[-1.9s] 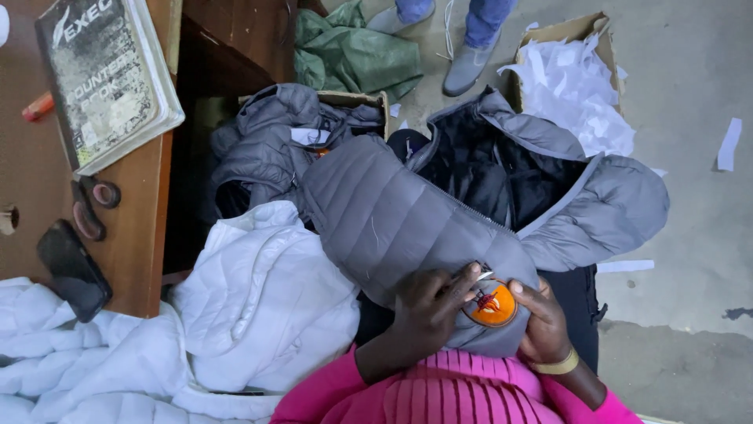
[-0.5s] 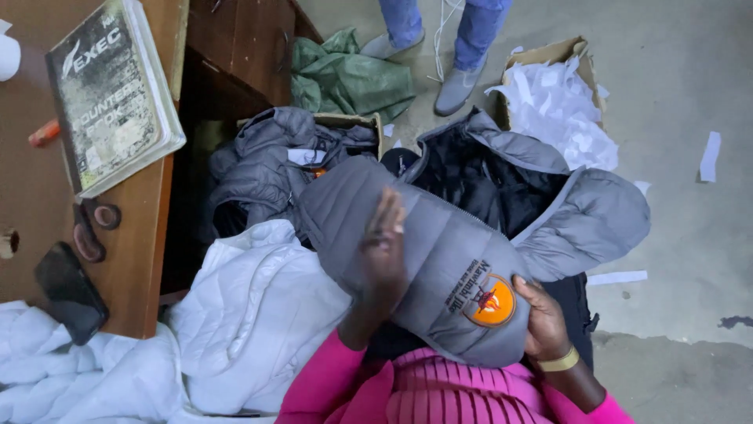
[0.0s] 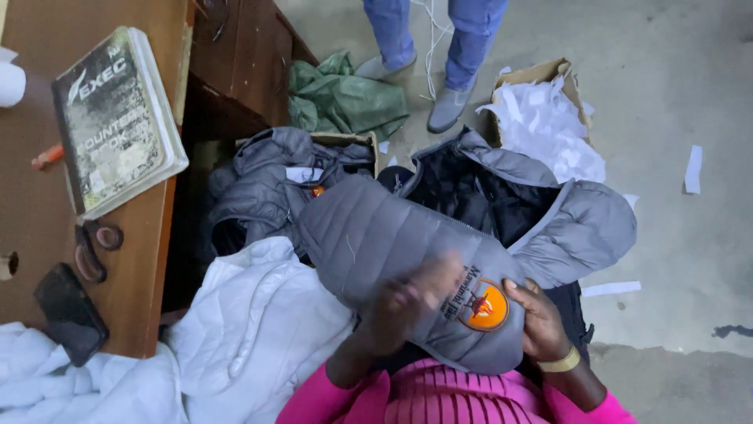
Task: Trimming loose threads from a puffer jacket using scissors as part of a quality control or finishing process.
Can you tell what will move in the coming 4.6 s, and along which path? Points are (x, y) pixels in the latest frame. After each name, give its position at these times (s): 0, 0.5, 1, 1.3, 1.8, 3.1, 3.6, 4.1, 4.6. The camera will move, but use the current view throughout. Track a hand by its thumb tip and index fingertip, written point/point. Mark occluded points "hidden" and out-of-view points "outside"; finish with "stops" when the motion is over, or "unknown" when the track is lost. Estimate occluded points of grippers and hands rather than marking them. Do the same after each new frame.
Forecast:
grey puffer jacket with black lining: (459, 241) (461, 242) (460, 237) (463, 242) (428, 209) (435, 206) (437, 205) stops
pink thread snips: hidden hidden hidden (388, 198) (440, 335) (379, 257) (377, 250) (397, 241) hidden
white embroidery backing sheet: hidden hidden hidden hidden (490, 228) (435, 268) (431, 259) (435, 259) (426, 261)
left hand: (418, 302)/(431, 281) (451, 314)/(471, 293) (401, 273)/(410, 249) (393, 228)/(407, 205) (424, 305)/(437, 300) (400, 256)/(402, 246) (406, 244)/(395, 247) (419, 239)/(411, 251) (384, 236)/(372, 234)
right hand: (506, 318)/(502, 296) (509, 298)/(509, 285) (507, 295)/(486, 286) (484, 339)/(466, 312) (563, 196)/(564, 206) (434, 262)/(435, 198) (424, 249)/(418, 228) (424, 244)/(423, 232) (434, 245)/(437, 236)

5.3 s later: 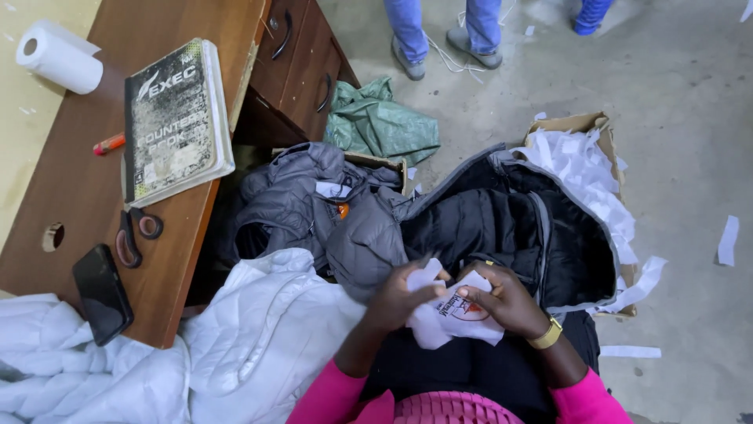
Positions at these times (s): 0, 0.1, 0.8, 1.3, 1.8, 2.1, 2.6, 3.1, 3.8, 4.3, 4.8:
white embroidery backing sheet: (455, 309) (459, 304) (482, 318) (461, 317) (479, 300) (485, 303) (479, 295) (468, 292) (469, 284) (470, 290) (450, 287)
left hand: (444, 287)/(437, 273) (459, 300)/(448, 267) (465, 391)/(466, 389) (447, 327)/(442, 300) (485, 274)/(483, 262) (494, 271)/(482, 272) (483, 255)/(476, 257) (439, 256)/(435, 249) (470, 263)/(453, 271) (444, 249)/(444, 250) (455, 263)/(453, 266)
right hand: (459, 288)/(459, 287) (460, 288)/(457, 286) (478, 268)/(483, 273) (474, 280)/(471, 273) (503, 287)/(515, 271) (498, 276)/(498, 269) (517, 277)/(511, 287) (547, 290)/(544, 291) (479, 279)/(473, 274) (557, 284)/(544, 289) (479, 294)/(480, 260)

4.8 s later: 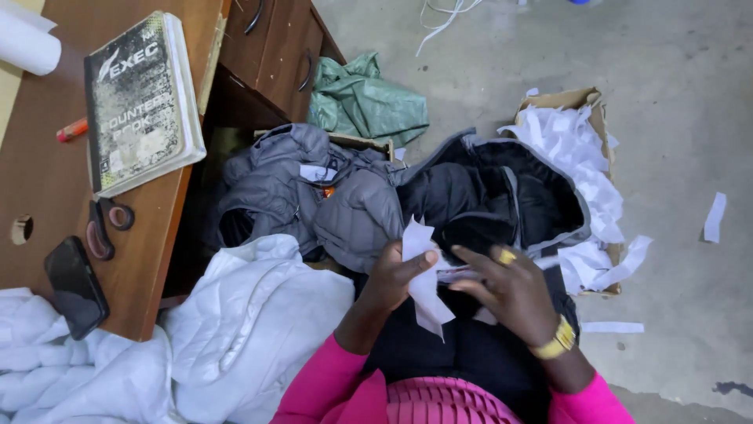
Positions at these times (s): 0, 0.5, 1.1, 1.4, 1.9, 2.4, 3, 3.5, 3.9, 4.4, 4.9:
pink thread snips: hidden (405, 229) hidden hidden hidden hidden (428, 289) (432, 279) (440, 281) (411, 294) (421, 292)
white embroidery backing sheet: (429, 277) (433, 266) (440, 257) (451, 256) (450, 261) (440, 258) (465, 260) (456, 252) (459, 255) (444, 260) (450, 260)
left hand: (434, 252)/(433, 254) (432, 245)/(427, 228) (443, 236)/(438, 231) (453, 233)/(449, 232) (437, 218)/(435, 221) (445, 241)/(441, 233) (429, 278)/(443, 265) (432, 276)/(441, 267) (447, 278)/(450, 272) (427, 295)/(429, 290) (434, 290)/(439, 280)
right hand: (458, 283)/(460, 249) (443, 255)/(434, 249) (449, 234)/(440, 241) (470, 219)/(460, 233) (497, 221)/(487, 237) (440, 270)/(455, 248) (500, 217)/(488, 221) (467, 287)/(468, 264) (472, 264)/(468, 268) (611, 223)/(599, 227) (469, 269)/(449, 249)

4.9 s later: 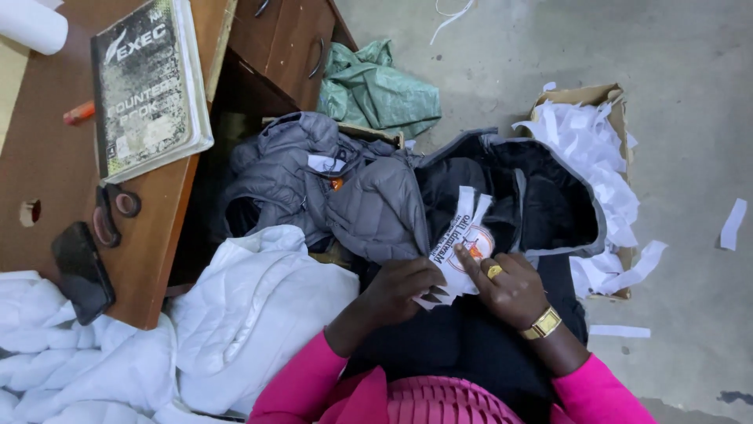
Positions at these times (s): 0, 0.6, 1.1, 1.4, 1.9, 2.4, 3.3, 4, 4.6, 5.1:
pink thread snips: (428, 293) (425, 287) (422, 282) (427, 277) (434, 271) hidden hidden hidden (466, 304) hidden
white embroidery backing sheet: (459, 261) (459, 264) (457, 272) (455, 276) (462, 279) (397, 271) (405, 273) (443, 292) (471, 302) (465, 298)
left hand: (442, 292)/(447, 282) (441, 279)/(440, 276) (433, 290)/(446, 260) (427, 269)/(428, 269) (449, 289)/(446, 266) (388, 258)/(400, 256) (392, 261)/(399, 247) (437, 285)/(453, 275) (470, 291)/(471, 282) (466, 290)/(463, 293)
right hand: (478, 271)/(458, 250) (478, 281)/(459, 264) (477, 286)/(462, 275) (478, 290)/(462, 276) (481, 292)/(469, 284) (486, 296)/(472, 283) (483, 303)/(476, 295) (495, 309)/(485, 297) (508, 288)/(503, 281) (491, 274)/(476, 263)

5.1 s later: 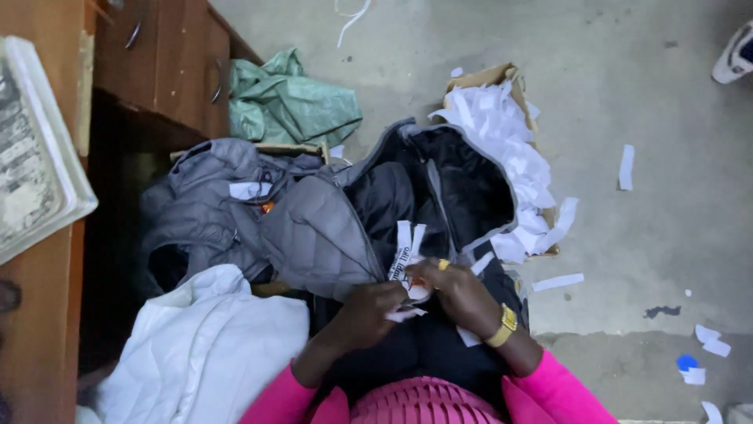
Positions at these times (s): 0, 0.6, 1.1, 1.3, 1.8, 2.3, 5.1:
grey puffer jacket with black lining: (388, 218) (393, 215) (415, 209) (429, 198) (424, 195) (435, 193) (407, 221)
pink thread snips: hidden hidden (400, 223) (406, 223) (399, 225) (408, 231) (27, 333)
white embroidery backing sheet: (406, 309) (437, 280) (583, 204) (580, 211) hidden hidden hidden
left hand: (405, 302)/(404, 303) (455, 246)/(453, 237) (418, 219)/(422, 221) (428, 217)/(433, 222) (422, 214)/(427, 218) (420, 228)/(427, 227) outside
right hand: (426, 279)/(409, 272) (451, 258)/(441, 237) (575, 209)/(571, 204) (566, 214)/(572, 213) (504, 217)/(503, 215) (523, 215)/(511, 210) (441, 281)/(431, 285)

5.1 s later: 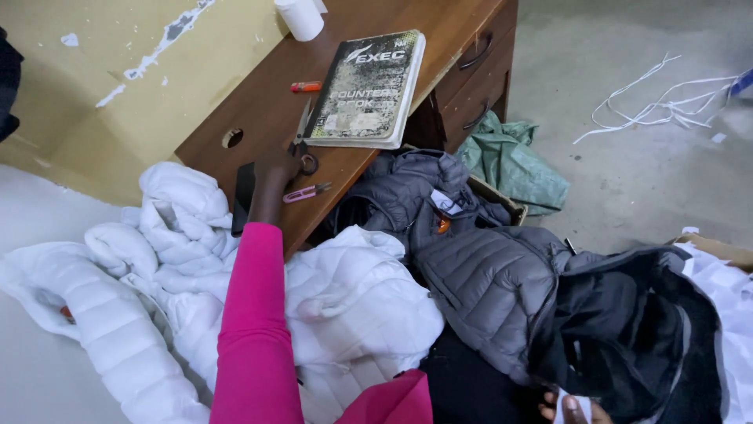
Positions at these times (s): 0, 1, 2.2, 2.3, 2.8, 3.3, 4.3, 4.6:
grey puffer jacket with black lining: (565, 318) (585, 318) (585, 324) (582, 324) (587, 318) (593, 314) stops
large scissors with red and black handles: (301, 147) (480, 378) (515, 397) (515, 398) (515, 395) (527, 369) (509, 375) (528, 381)
left hand: (299, 142)/(286, 143) (437, 387)/(445, 384) (466, 387)/(463, 386) (471, 389)/(466, 385) (470, 377)/(462, 369) (483, 370)/(489, 372) (455, 374)/(451, 378) (489, 375)/(480, 374)
right hand: (566, 398)/(547, 394) (578, 420)/outside outside outside/(532, 423) outside (624, 395)/(572, 396) (588, 411)/(569, 413) (575, 407)/(557, 408)

